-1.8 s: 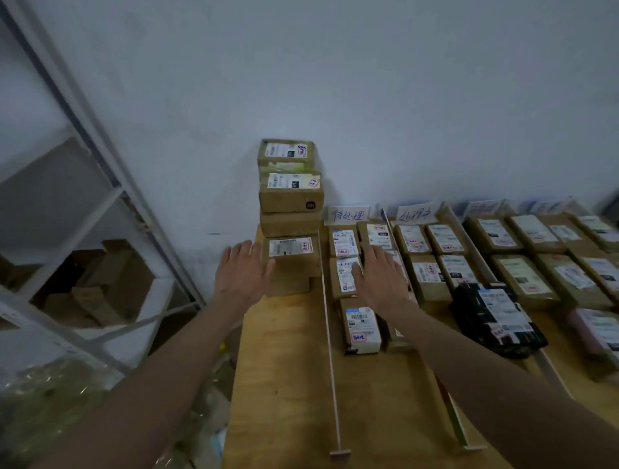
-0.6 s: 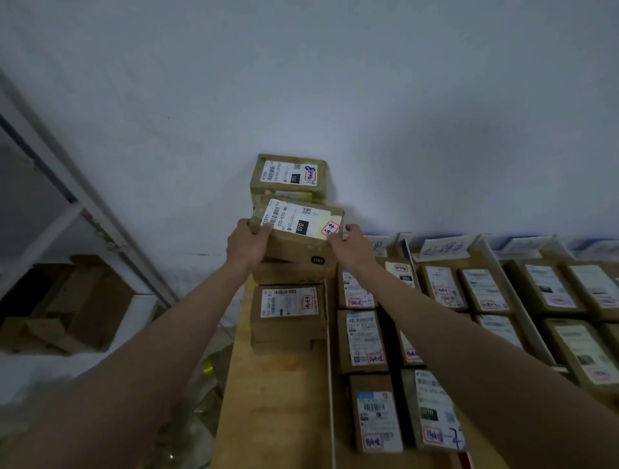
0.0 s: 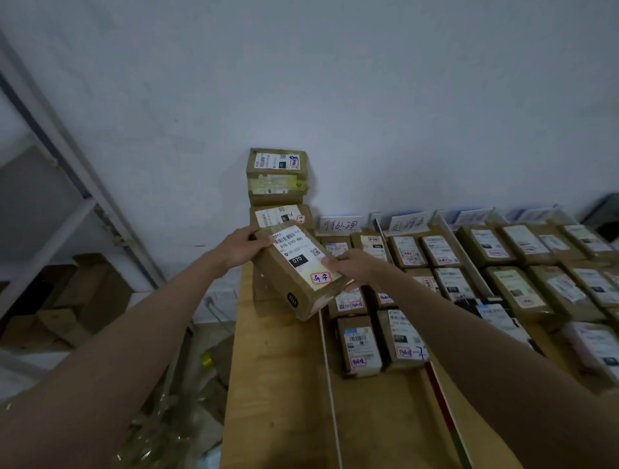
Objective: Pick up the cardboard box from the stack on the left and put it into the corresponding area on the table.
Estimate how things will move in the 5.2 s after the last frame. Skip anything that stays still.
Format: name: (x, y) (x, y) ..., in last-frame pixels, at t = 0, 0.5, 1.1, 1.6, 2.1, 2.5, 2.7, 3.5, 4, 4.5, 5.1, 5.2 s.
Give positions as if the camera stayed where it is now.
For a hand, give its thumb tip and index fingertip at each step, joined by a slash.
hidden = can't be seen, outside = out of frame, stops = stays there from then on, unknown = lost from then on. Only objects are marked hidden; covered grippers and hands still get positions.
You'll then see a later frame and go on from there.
long cardboard box with black round logo: (300, 268) (422, 333) outside outside outside outside outside outside outside outside stops
left hand: (277, 235)/(269, 230) (366, 295)/(347, 286) outside/(587, 380) outside outside outside outside outside outside outside outside/(595, 383) outside/(572, 399)
right hand: (320, 260)/(326, 274) (446, 324)/(450, 341) outside outside outside outside outside outside outside outside outside outside

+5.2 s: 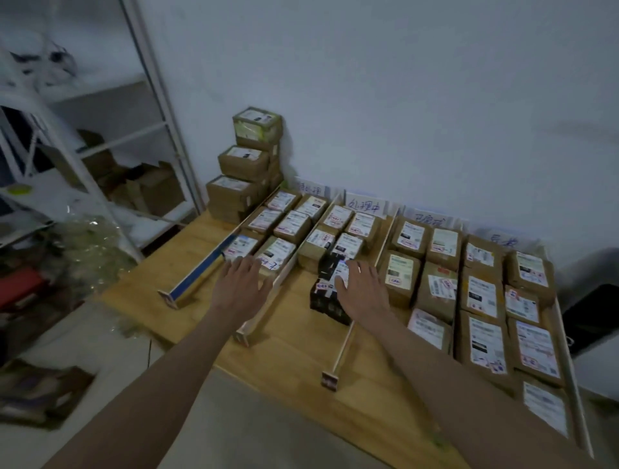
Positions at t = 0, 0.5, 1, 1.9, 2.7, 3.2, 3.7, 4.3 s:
small cardboard box with white label: (232, 192) (232, 192) (232, 192) (232, 192) (222, 190) (204, 199) (208, 188) (247, 221)
left hand: (272, 275)/(259, 260) (191, 239)/(183, 228) (171, 202)/(167, 195) (207, 173)/(206, 174) (208, 176)/(207, 181) (198, 179)/(203, 179) (191, 171)/(194, 172) (225, 199)/(231, 198)
right hand: (337, 274)/(347, 260) (254, 242)/(267, 230) (231, 207)/(244, 202) (231, 186)/(243, 189) (229, 190)/(239, 194) (208, 193)/(214, 204) (211, 186)/(216, 198) (251, 221)/(254, 234)

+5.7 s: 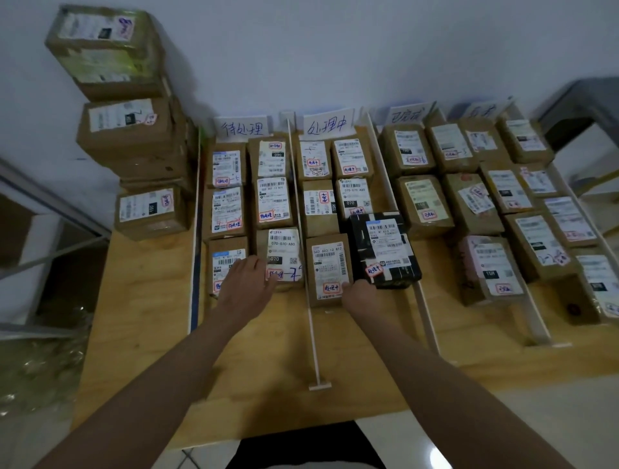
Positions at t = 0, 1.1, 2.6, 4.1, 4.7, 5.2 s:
wide cardboard box with slanted label: (126, 128) (126, 128) (127, 128) (181, 188) (335, 245) (489, 331)
left hand: (272, 271)/(263, 269) (180, 295)/(169, 280) (77, 124)/(67, 124) (100, 170)/(101, 158) (256, 239)/(253, 208) (428, 325)/(409, 286)
right hand: (346, 283)/(349, 293) (286, 262)/(293, 242) (149, 121)/(170, 129) (180, 184)/(209, 195) (351, 255)/(376, 267) (532, 359)/(531, 359)

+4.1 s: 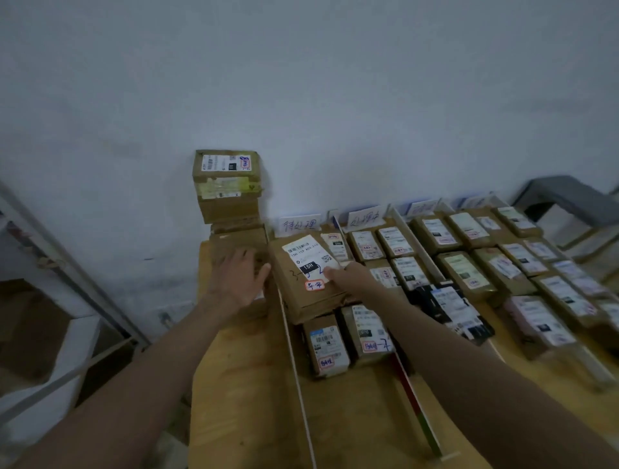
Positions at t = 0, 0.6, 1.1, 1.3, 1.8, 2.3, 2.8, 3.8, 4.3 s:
wide cardboard box with slanted label: (309, 274) (460, 311) (618, 378) outside outside outside outside outside outside
left hand: (268, 262)/(255, 254) (407, 306)/(387, 283) (558, 363)/(523, 335) (597, 367)/(556, 341) outside/(601, 318) (617, 323)/(585, 313) outside/(592, 327) (612, 340)/(580, 329) (603, 328)/(571, 321)
right hand: (324, 269)/(336, 277) (482, 312)/(492, 322) outside outside outside outside outside outside outside

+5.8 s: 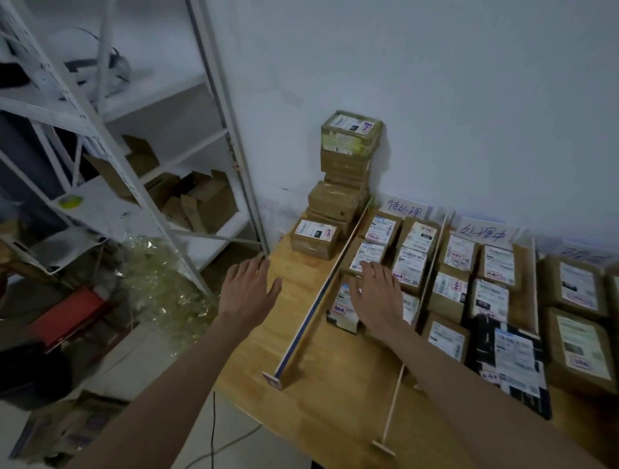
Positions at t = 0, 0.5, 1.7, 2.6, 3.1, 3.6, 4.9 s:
cardboard box with yellow tape: (352, 132) (352, 132) (357, 143) (341, 212) (359, 278) (332, 359) (330, 351)
left hand: (279, 278)/(267, 263) (288, 226)/(280, 216) (332, 123)/(325, 132) (319, 173)/(321, 175) (312, 242)/(311, 242) (283, 306)/(284, 296) (274, 250)/(272, 240)
right hand: (354, 278)/(362, 266) (353, 231)/(365, 223) (367, 131)/(369, 142) (344, 198)/(347, 214) (358, 274)/(359, 296) (328, 372)/(327, 382) (344, 269)/(358, 258)

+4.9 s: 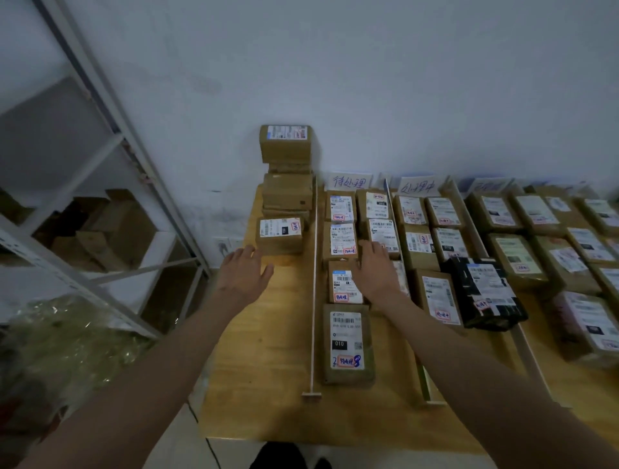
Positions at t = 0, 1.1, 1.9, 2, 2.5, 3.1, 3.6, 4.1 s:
cardboard box with blue-marked label: (286, 142) (286, 142) (284, 149) (280, 158) (306, 185) (424, 240) (496, 331) (483, 367)
left hand: (272, 263)/(260, 252) (265, 137)/(255, 135) (261, 133)/(256, 135) (262, 139)/(258, 140) (276, 162)/(272, 165) (366, 231)/(358, 219) (429, 291)/(413, 277) (434, 317)/(415, 307)
right hand: (354, 258)/(360, 242) (306, 132)/(315, 129) (295, 156)/(305, 152) (297, 156)/(303, 165) (323, 180)/(324, 195) (449, 246)/(444, 260) (529, 338)/(526, 347) (511, 377)/(506, 384)

